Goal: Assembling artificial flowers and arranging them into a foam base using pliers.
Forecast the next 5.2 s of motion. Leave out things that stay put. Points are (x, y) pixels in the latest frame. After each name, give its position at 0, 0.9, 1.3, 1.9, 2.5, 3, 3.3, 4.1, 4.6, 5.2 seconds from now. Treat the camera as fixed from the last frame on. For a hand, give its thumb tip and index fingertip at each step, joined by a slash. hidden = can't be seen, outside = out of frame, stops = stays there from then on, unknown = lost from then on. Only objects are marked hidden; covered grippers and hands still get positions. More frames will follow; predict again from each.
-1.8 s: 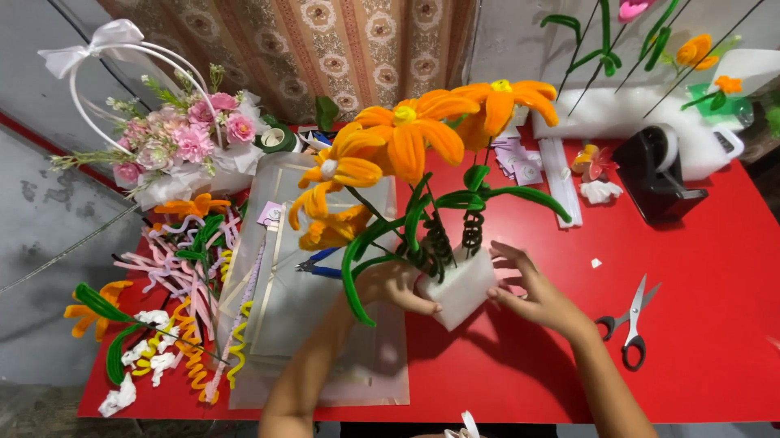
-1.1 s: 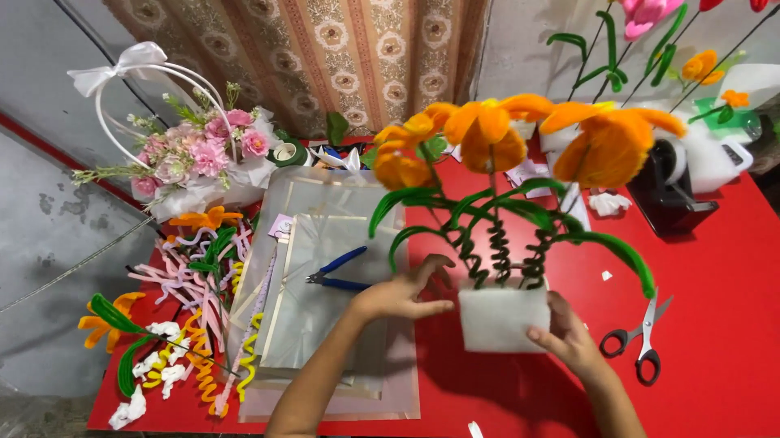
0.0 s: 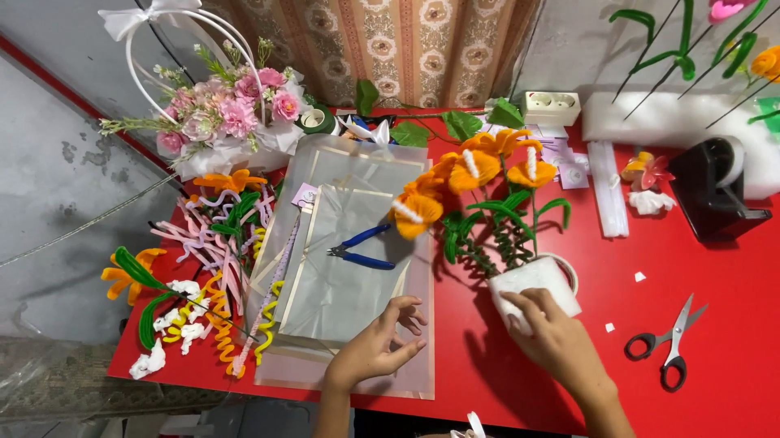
orange pipe cleaner: (224, 336) (224, 336) (194, 318) (262, 271) (285, 307) (345, 293) (348, 273) (320, 294) (314, 288) (566, 350)
orange coiled pipe cleaner: (218, 299) (218, 299) (201, 297) (260, 281) hidden hidden hidden (349, 292) (313, 317) (370, 279)
long lilac pen with square topper: (278, 274) (278, 274) (260, 269) (296, 233) (298, 236) (305, 239) (308, 237) (307, 230) (307, 229) (313, 249)
yellow coiled pipe cleaner: (267, 322) (267, 322) (267, 322) (264, 333) (258, 299) (250, 327) stops
left hand: (422, 343)/(420, 305) (208, 337)/(194, 328) (201, 335)/(198, 319) (267, 275)/(267, 261) (284, 314)/(292, 301) (342, 321)/(351, 311) (349, 306)/(361, 293) (321, 304)/(326, 287) (314, 318)/(319, 299) (528, 365)/(556, 353)
right hand: (510, 321)/(508, 291) (542, 312)/(531, 291) (549, 313)/(539, 293) (554, 319)/(544, 300) (572, 328)/(564, 307) (579, 340)/(570, 323) (577, 340)/(568, 323) (346, 306)/(338, 300) (370, 304)/(338, 261) (606, 374)/(594, 320)

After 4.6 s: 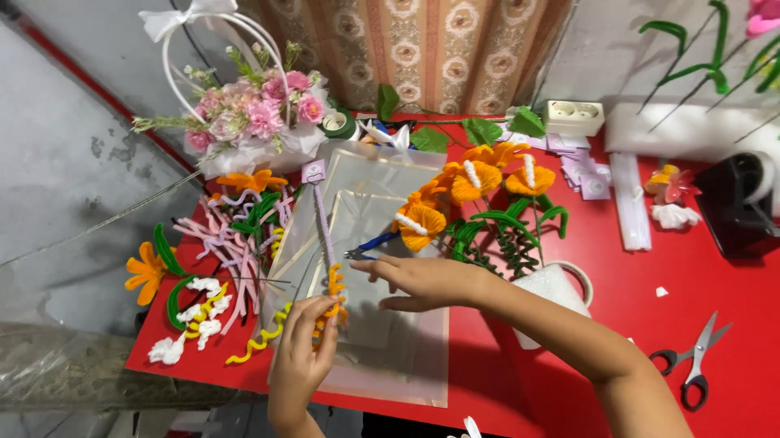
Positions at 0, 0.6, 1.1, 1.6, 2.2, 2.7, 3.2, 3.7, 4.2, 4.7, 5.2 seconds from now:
orange pipe cleaner: (333, 290) (586, 365) (648, 407) (667, 432) (603, 399) (545, 366) (544, 364) (534, 352) (533, 348) (560, 310) (528, 278)
orange coiled pipe cleaner: (329, 319) (365, 280) stops
long lilac pen with square topper: (325, 231) (323, 253) stops
left hand: (331, 320)/(336, 301) (546, 378)/(575, 367) (611, 413)/(641, 414) (638, 434)/(664, 418) (567, 390)/(581, 381) (515, 363)/(529, 353) (515, 361)/(526, 351) (507, 348)/(517, 341) (504, 347)/(517, 339) (519, 314)/(541, 290) (500, 288)/(530, 253)
right hand: (386, 308)/(356, 264) (628, 391)/(615, 336) (663, 418)/(649, 408) outside (742, 367)/(720, 353) (776, 219)/outside outside outside outside (690, 281)/(672, 245) (587, 296)/(573, 283)

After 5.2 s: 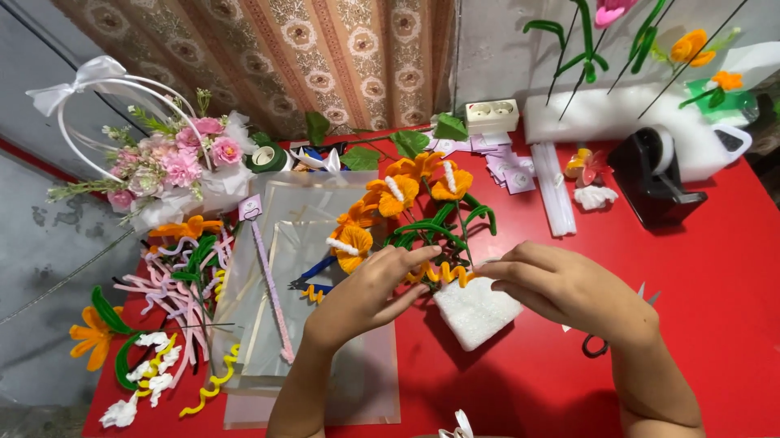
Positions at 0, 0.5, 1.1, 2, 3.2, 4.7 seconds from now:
orange pipe cleaner: (441, 274) (448, 246) (419, 249) (437, 274) (450, 265) (538, 242)
left hand: (422, 287)/(441, 249) (415, 276)/(432, 237) (386, 281)/(396, 248) (394, 295)/(413, 264) (392, 296)/(417, 281) (448, 321)/(481, 312)
right hand: (495, 283)/(480, 273) (447, 280)/(432, 276) (608, 220)/(608, 179) (491, 274)/(475, 261) (512, 265)/(495, 256) (628, 181)/(615, 173)

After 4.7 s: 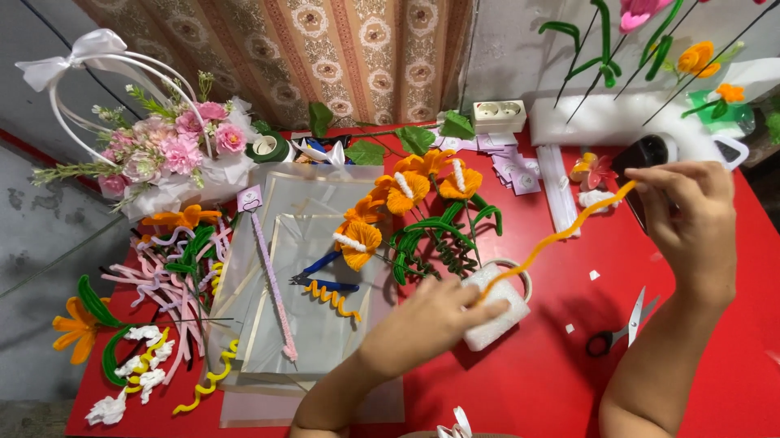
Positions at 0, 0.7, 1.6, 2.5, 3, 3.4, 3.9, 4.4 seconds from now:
orange pipe cleaner: (555, 238) (433, 238) (463, 236) (479, 242) (457, 276) (443, 259) (443, 261) (461, 269)
left hand: (462, 315)/(497, 307) (343, 236)/(348, 225) (360, 253)/(370, 251) (457, 301)/(472, 293) (437, 285)/(453, 260) (423, 251)/(432, 240) (412, 254)/(420, 251) (427, 277)/(435, 278)
right hand: (644, 181)/(632, 173) (542, 257)/(522, 245) (572, 249)/(565, 232) (464, 313)/(453, 277) (487, 286)/(465, 273) (463, 276)/(453, 281) (469, 276)/(452, 280) (489, 257)/(476, 267)

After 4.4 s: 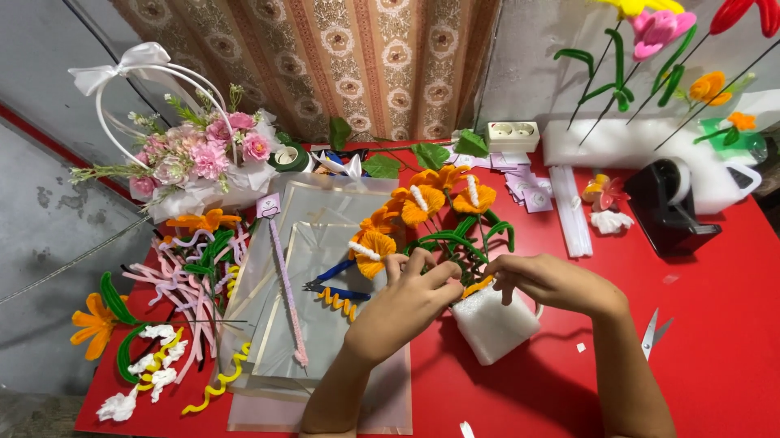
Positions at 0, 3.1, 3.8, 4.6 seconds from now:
orange pipe cleaner: (477, 286) (659, 403) (442, 293) (463, 294)
blue-handled pliers: (329, 282) (306, 253) (457, 303) (456, 305)
left hand: (443, 293)/(451, 294) (301, 260)/(300, 244) (447, 303)/(455, 272) (453, 294)/(456, 279)
right hand: (504, 275)/(490, 285) outside (483, 299)/(482, 295) (474, 296)/(472, 288)

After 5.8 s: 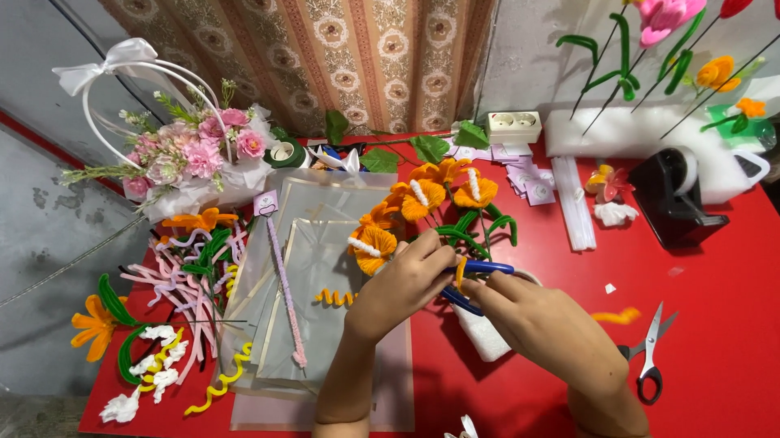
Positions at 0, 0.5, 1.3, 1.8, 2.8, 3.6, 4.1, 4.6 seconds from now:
orange pipe cleaner: (462, 270) (455, 270) (463, 292) (480, 265) (453, 285) (473, 298) (470, 281) (449, 274)
blue-handled pliers: (469, 280) (456, 279) (464, 310) (469, 306) (463, 287) (472, 330) (466, 298) (453, 282)
left hand: (454, 271)/(450, 267) (444, 275)/(448, 258) (465, 301)/(454, 287) (470, 300)/(458, 295) (449, 277)/(444, 274) (472, 321)/(466, 309) (465, 290)/(459, 284) (441, 275)/(449, 259)
right hand: (492, 306)/(467, 286) (491, 302)/(471, 285) (462, 294)/(448, 292) (486, 268)/(483, 261) (489, 312)/(460, 287) (485, 275)/(458, 263) (483, 290)/(482, 291) (488, 311)/(464, 284)

